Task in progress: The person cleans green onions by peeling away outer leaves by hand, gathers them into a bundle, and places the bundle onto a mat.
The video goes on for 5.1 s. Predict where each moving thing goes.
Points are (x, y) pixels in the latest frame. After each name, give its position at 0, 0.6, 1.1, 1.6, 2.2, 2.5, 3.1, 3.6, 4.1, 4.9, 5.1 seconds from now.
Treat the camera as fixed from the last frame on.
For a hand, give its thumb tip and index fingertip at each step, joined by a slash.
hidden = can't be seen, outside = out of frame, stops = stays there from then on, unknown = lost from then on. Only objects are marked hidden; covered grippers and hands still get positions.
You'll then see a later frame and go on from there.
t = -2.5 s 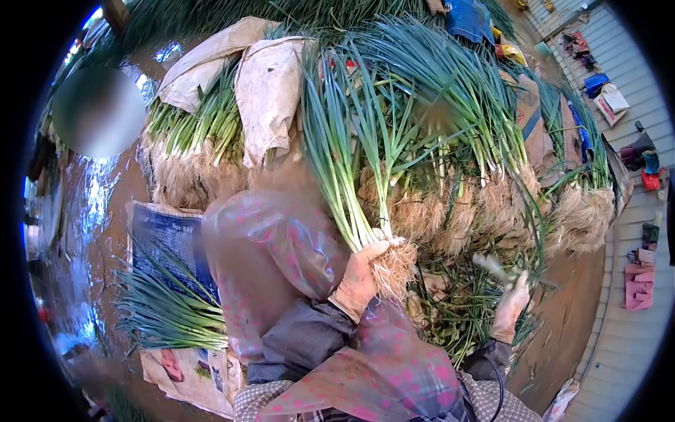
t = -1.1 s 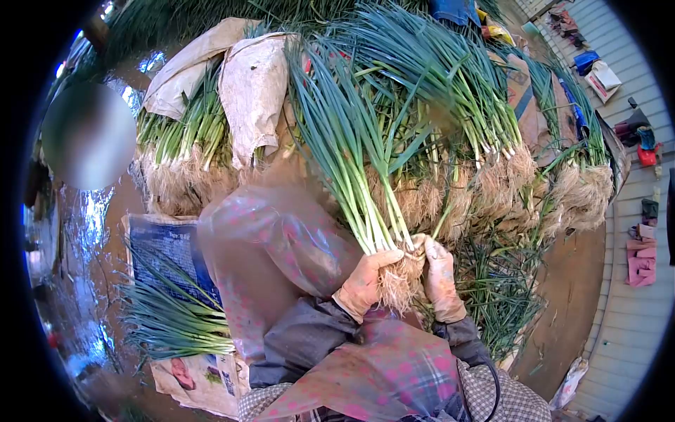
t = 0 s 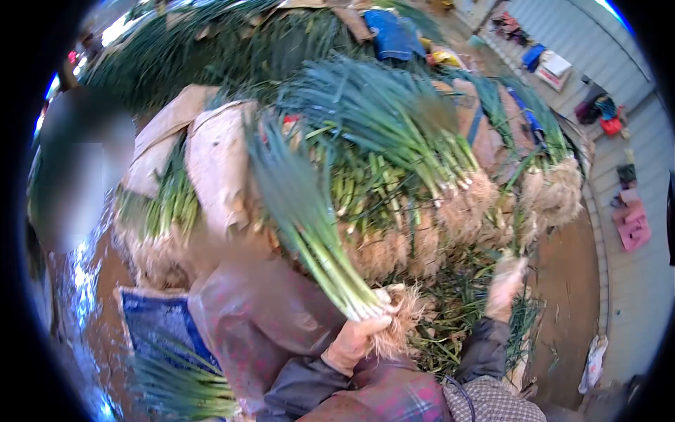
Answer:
bundle of green onions: (314, 241) (308, 230) (314, 243) (305, 237) (307, 240) (308, 240) (310, 237) (312, 241) (313, 246) (347, 238) (323, 223)
green onion with roots: hidden (400, 168) (362, 229) (350, 227) (341, 228) (340, 229) hidden hidden hidden hidden hidden
pair of green onions: hidden hidden (385, 177) (385, 177) (385, 177) (385, 177) (379, 195) (369, 225) (371, 235) (381, 229) (383, 228)
left hand: (387, 321)/(386, 295) (374, 298)/(375, 285) (379, 301)/(387, 288) (368, 302)/(368, 284) (368, 304)/(372, 288) (361, 300)/(366, 280) (373, 304)/(373, 287) (366, 304)/(381, 292) (363, 306)/(374, 291) (377, 314)/(390, 307) (375, 318)/(383, 309)
right hand: (515, 254)/(509, 249) (433, 243)/(437, 242) (384, 269)/(378, 267) (444, 313)/(453, 313) (364, 248)/(368, 248) (437, 317)/(443, 320) (405, 268)/(408, 268) (387, 218)/(365, 225) (358, 265)/(351, 251) (403, 279)/(401, 264) (369, 215)/(372, 205)

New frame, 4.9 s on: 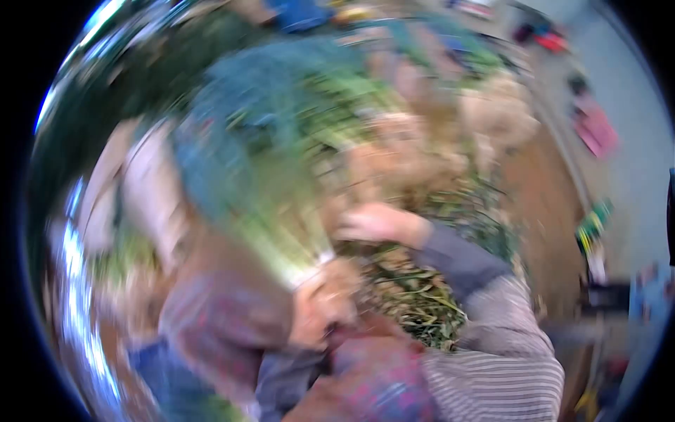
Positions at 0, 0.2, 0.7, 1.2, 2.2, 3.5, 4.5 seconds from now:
bundle of green onions: (269, 216) (236, 210) (249, 225) (240, 217) (241, 226) (236, 223) (238, 220)
pair of green onions: (295, 196) (297, 194) (302, 188) (280, 189) hidden hidden hidden
left hand: (324, 283)/(337, 272) (326, 289)/(334, 276) (332, 284)/(332, 265) (316, 287)/(320, 262) (313, 280)/(310, 253) (309, 276)/(307, 256) (294, 275)/(305, 252)
right hand: (345, 239)/(339, 225) (275, 186)/(278, 175) (295, 218)/(310, 195) (313, 187)/(328, 172) (331, 210)/(330, 222) (314, 190)/(322, 183) (382, 219)/(395, 206)

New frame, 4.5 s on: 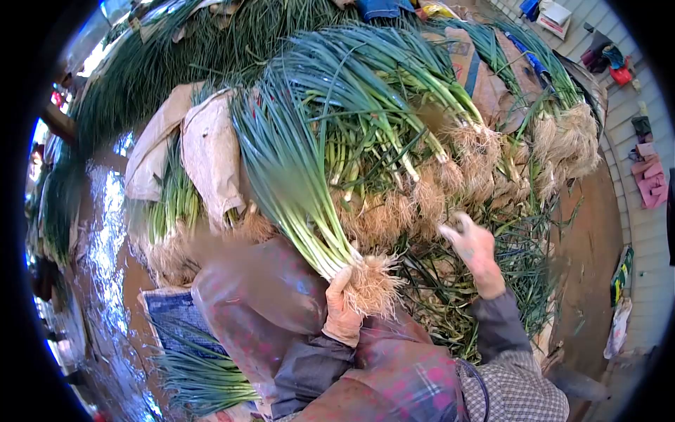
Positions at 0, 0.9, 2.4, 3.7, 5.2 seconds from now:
bundle of green onions: (299, 205) (302, 222) (303, 204) (299, 220) (295, 221)
leafy green onion: (388, 135) (352, 182) (334, 200) hidden hidden
thick green onions: (418, 124) (418, 124) (418, 124) (410, 193) (364, 186)
left hand: (347, 273)/(362, 251) (353, 284)/(360, 257) (351, 283)/(359, 249) (362, 280)/(370, 256) (338, 293)/(357, 260)
right hand: (443, 231)/(458, 221) (365, 231)/(376, 239) (435, 190)/(449, 185) (402, 188)/(397, 188) (362, 237)/(371, 250)

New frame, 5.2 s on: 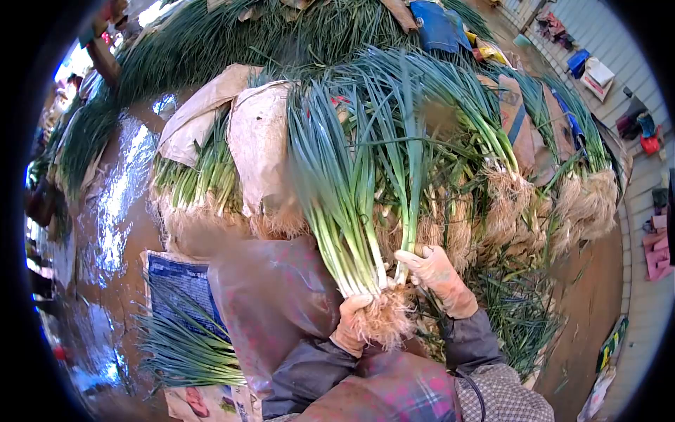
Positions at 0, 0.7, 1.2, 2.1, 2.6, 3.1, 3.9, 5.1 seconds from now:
bundle of green onions: (342, 222) (344, 221) (344, 218) (367, 196) (366, 207) (356, 213) (344, 213) (340, 221)
pair of green onions: hidden (485, 134) (485, 134) (485, 134) (450, 191) (433, 203) (417, 200) (394, 201)
left hand: (367, 297)/(389, 271) (367, 286)/(387, 266) (373, 304)/(395, 276) (389, 285)/(406, 260) (396, 292)/(410, 283) (368, 285)/(405, 275) (361, 281)/(383, 274) (339, 288)/(375, 265)
right hand: (402, 250)/(404, 265) (434, 326)/(444, 315) (369, 188)/(358, 184) (486, 228)/(498, 214) (417, 245)/(425, 254) (451, 278)/(450, 264) (455, 331)/(468, 326) (392, 269)/(389, 238)

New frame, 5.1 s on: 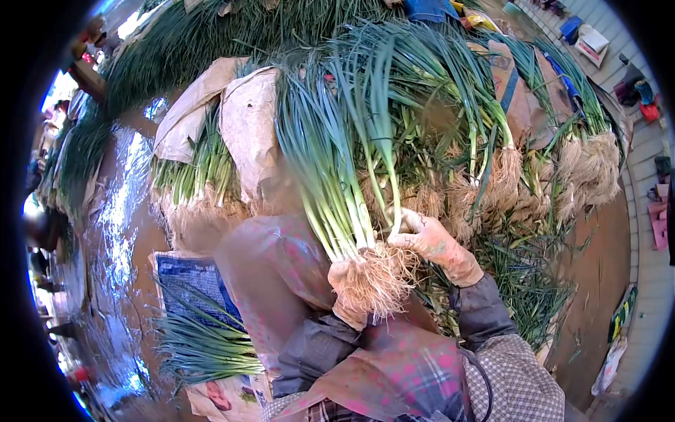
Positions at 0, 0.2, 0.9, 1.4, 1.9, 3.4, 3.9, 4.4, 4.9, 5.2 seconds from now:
bundle of green onions: (333, 194) (337, 193) (334, 186) (329, 179) (326, 176) (372, 211) (400, 190) (408, 187) (393, 178) (381, 171)
pair of green onions: (385, 169) (385, 176) (369, 165) hidden hidden hidden hidden hidden hidden hidden
left hand: (339, 262)/(374, 236) (342, 263)/(375, 241) (351, 260)/(387, 238) (354, 260)/(382, 239) (353, 260)/(384, 238) (365, 292)/(374, 273) (416, 198)/(425, 187) (417, 187)/(422, 179) (417, 182)/(418, 177) (406, 176)/(409, 170)
right hand: (391, 238)/(386, 208) (397, 244)/(399, 239) (394, 161)/(393, 139) (379, 49)/(375, 51) (385, 35)/(389, 37) (416, 258)/(393, 273) (466, 246)/(436, 256) (502, 309)/(504, 305) (457, 264)/(445, 265) (487, 309)/(495, 301)

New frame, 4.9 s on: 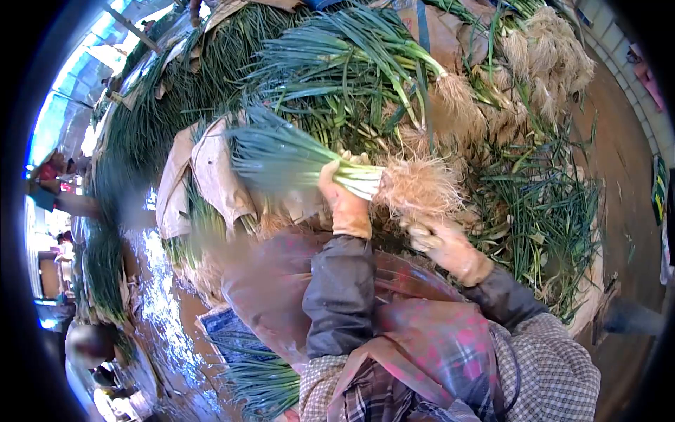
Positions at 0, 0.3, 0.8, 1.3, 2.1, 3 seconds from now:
bundle of green onions: (316, 169) (316, 166) (230, 211) (264, 305) (267, 308) (275, 321)
left hand: (337, 161)/(342, 155) (338, 159)/(342, 152) (246, 258)/(273, 238) (276, 410)/(265, 390) (266, 408)/(259, 396) (256, 411)/(250, 399)
right hand: (418, 217)/(406, 223) (498, 247)/(505, 235) (404, 189)/(391, 200) (347, 61)/(343, 60) (327, 132)/(327, 132) (345, 235)/(329, 218)

